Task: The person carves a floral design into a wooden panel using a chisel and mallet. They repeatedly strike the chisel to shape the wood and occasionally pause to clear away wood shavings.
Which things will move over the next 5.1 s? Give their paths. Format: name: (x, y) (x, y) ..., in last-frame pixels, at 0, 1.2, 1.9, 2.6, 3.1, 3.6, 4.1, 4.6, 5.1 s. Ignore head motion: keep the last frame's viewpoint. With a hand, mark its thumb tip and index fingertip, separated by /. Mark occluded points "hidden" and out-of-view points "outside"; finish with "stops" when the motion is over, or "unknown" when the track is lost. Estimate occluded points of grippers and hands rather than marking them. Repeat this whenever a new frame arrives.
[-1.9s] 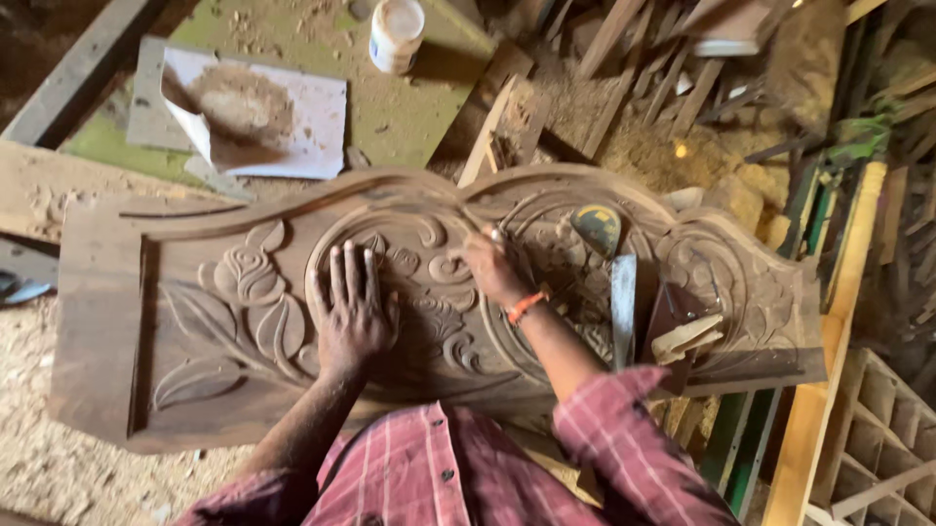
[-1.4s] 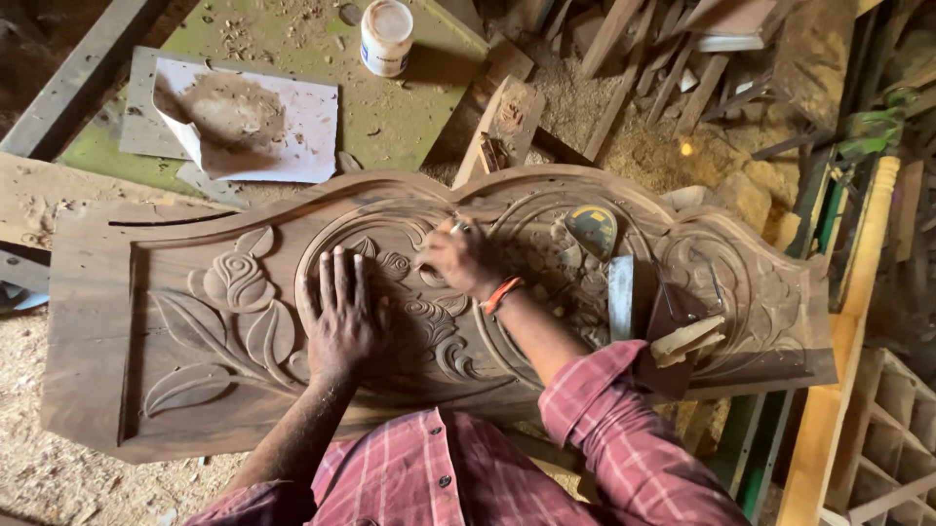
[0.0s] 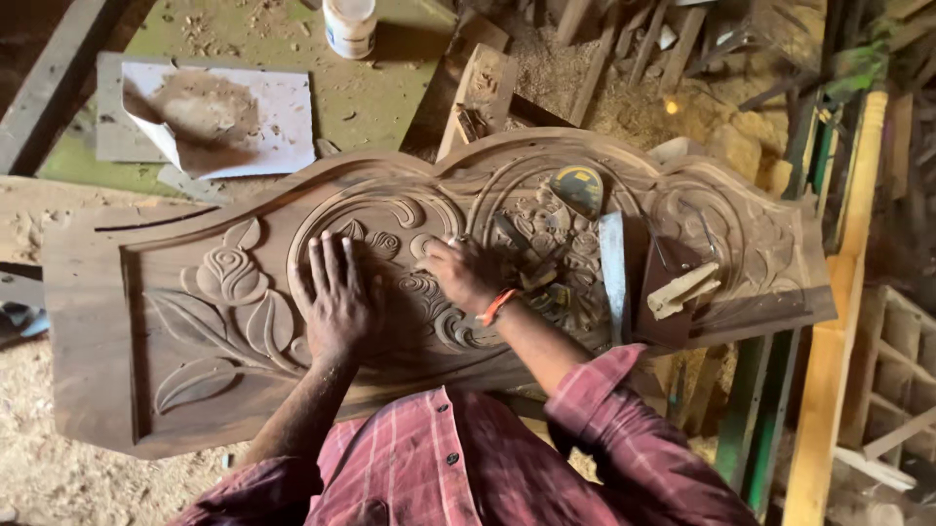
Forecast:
small folded sandpaper piece: (420, 264) hidden (376, 266) hidden hidden (467, 304) (445, 310) (442, 325) (459, 325)
left hand: (381, 275)/(345, 236) (391, 338)/(354, 294) (392, 346)/(358, 303) (394, 352)/(358, 300) (385, 353)/(356, 301) (383, 353)/(358, 300) (378, 348)/(354, 299) (380, 345)/(348, 309) (380, 346)/(348, 310)
right hand: (439, 265)/(430, 268) (456, 283)/(441, 272) (393, 263)/(381, 263) (388, 257)/(376, 262) (380, 242)/(369, 247) (472, 313)/(473, 310) (454, 316)/(455, 318) (452, 312)/(451, 320) (467, 311)/(466, 319)

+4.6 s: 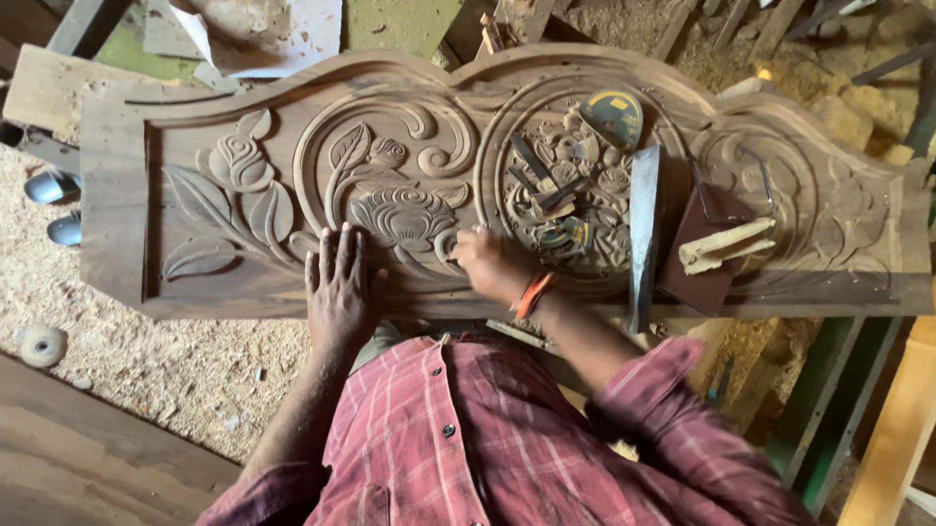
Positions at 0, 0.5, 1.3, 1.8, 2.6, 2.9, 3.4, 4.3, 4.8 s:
small folded sandpaper piece: (450, 259) (470, 263) (498, 269) (450, 282) (433, 265) hidden hidden (458, 272) (422, 269)
left hand: (383, 270)/(355, 229) (384, 271)/(355, 230) (382, 272)/(354, 231) (379, 274)/(352, 232) (381, 277)/(352, 235) (378, 273)/(349, 235) (376, 279)/(350, 239) (343, 271)/(316, 230) (343, 277)/(322, 236)
right hand: (462, 246)/(461, 255) (480, 250)/(479, 259) (495, 271)/(508, 277) (466, 284)/(444, 272) (449, 244)/(430, 254) (443, 228)/(437, 240) (431, 271)/(420, 266) (473, 266)/(460, 263) (438, 271)/(425, 266)

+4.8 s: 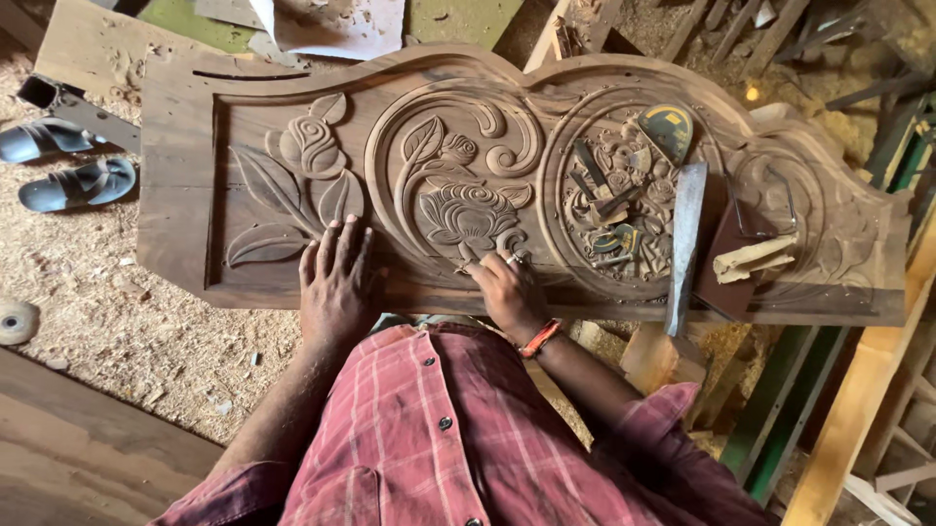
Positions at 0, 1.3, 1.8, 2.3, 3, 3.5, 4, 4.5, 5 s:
small folded sandpaper piece: (462, 269) (477, 264) (465, 277) (470, 267) (430, 245) (426, 225) (422, 204) hidden hidden
left hand: (384, 271)/(367, 228) (445, 298)/(451, 264) (463, 271)/(467, 275) (396, 270)/(373, 238) (394, 269)/(377, 241) (384, 263)/(372, 244) (380, 258)/(376, 241) (382, 255)/(376, 238) (384, 252)/(374, 232)
right hand: (478, 272)/(466, 266) (491, 260)/(492, 257) (483, 279)/(476, 267) (472, 278)/(471, 276) (439, 258)/(437, 255) (420, 230)/(417, 226) (427, 204)/(424, 195) (443, 211)/(429, 203) (477, 214)/(465, 204)

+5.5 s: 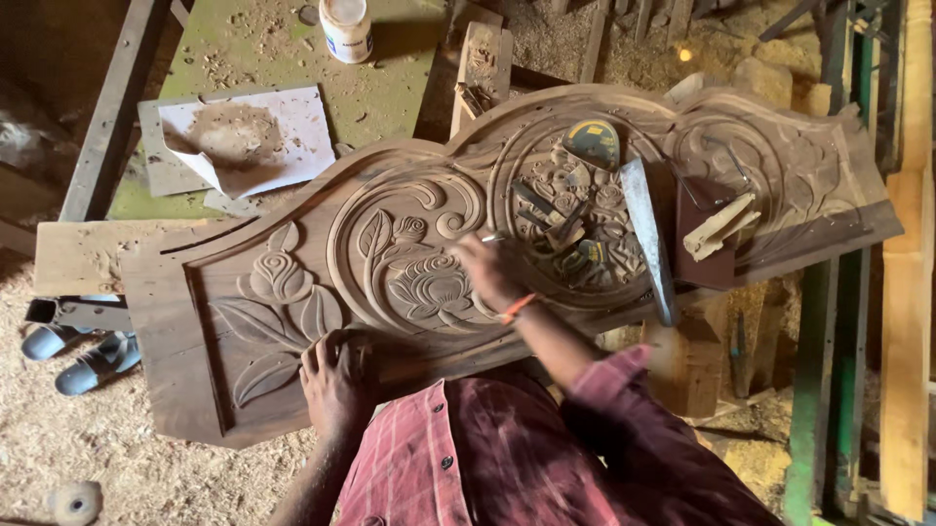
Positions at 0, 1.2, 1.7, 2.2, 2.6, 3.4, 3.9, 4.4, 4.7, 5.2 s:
small folded sandpaper piece: hidden hidden hidden hidden (494, 203) (452, 231) (426, 248) hidden hidden hidden
right hand: (458, 251)/(448, 250) (474, 194)/(471, 196) (470, 187)/(464, 189) (450, 175)/(445, 178) (498, 201)/(494, 200) (474, 244)/(467, 244) (431, 245)/(431, 247) (390, 245)/(380, 248) (382, 237)/(379, 243) (388, 234)/(384, 242)

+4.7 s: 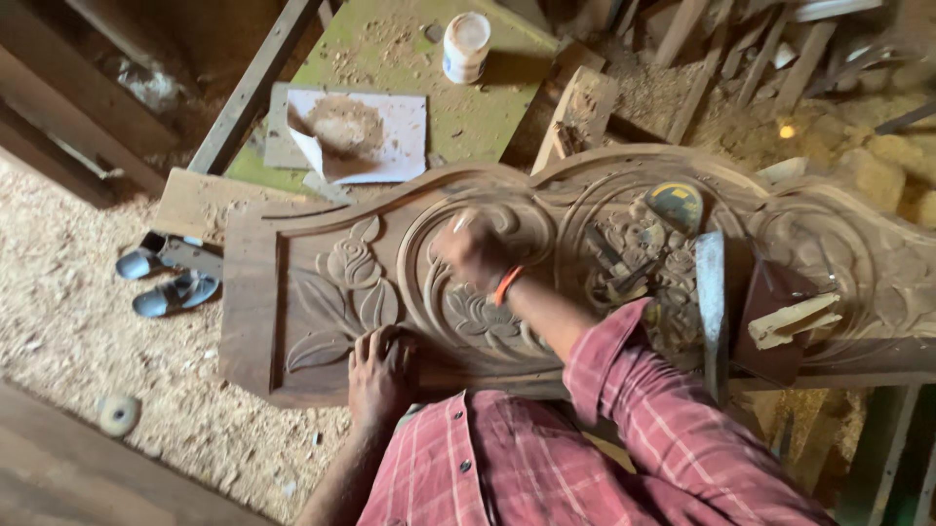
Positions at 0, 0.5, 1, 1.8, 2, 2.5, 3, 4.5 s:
right hand: (443, 239)/(439, 244) (450, 238)/(444, 244) (458, 244)/(451, 250) (423, 252)/(420, 258) (428, 233)/(421, 235) (425, 297)/(429, 300) (412, 276)/(412, 277) (407, 248)/(410, 253)

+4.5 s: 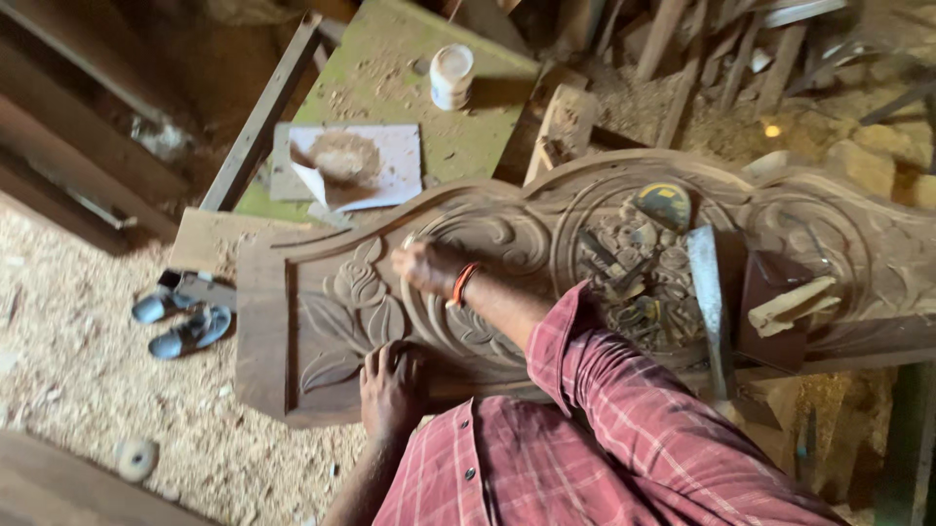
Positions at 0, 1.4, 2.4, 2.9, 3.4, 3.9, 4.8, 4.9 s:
small folded sandpaper piece: hidden (555, 330) (478, 288) stops
thin metal carving chisel: hidden hidden hidden hidden (537, 337) (507, 321) (499, 314) (500, 318)
left hand: (422, 362)/(413, 348) (551, 335)/(558, 322) (592, 280)/(594, 264) (583, 269)/(586, 265) (505, 341)/(509, 335) (490, 366)/(490, 356) (502, 344)/(499, 335) (502, 344)/(496, 335)
right hand: (410, 267)/(413, 272) (554, 338)/(549, 336) (781, 324)/(845, 328) (858, 302)/(898, 302) (842, 219)/(864, 214) (832, 234)/(847, 226) (707, 376)/(732, 350) (706, 373)/(734, 346)

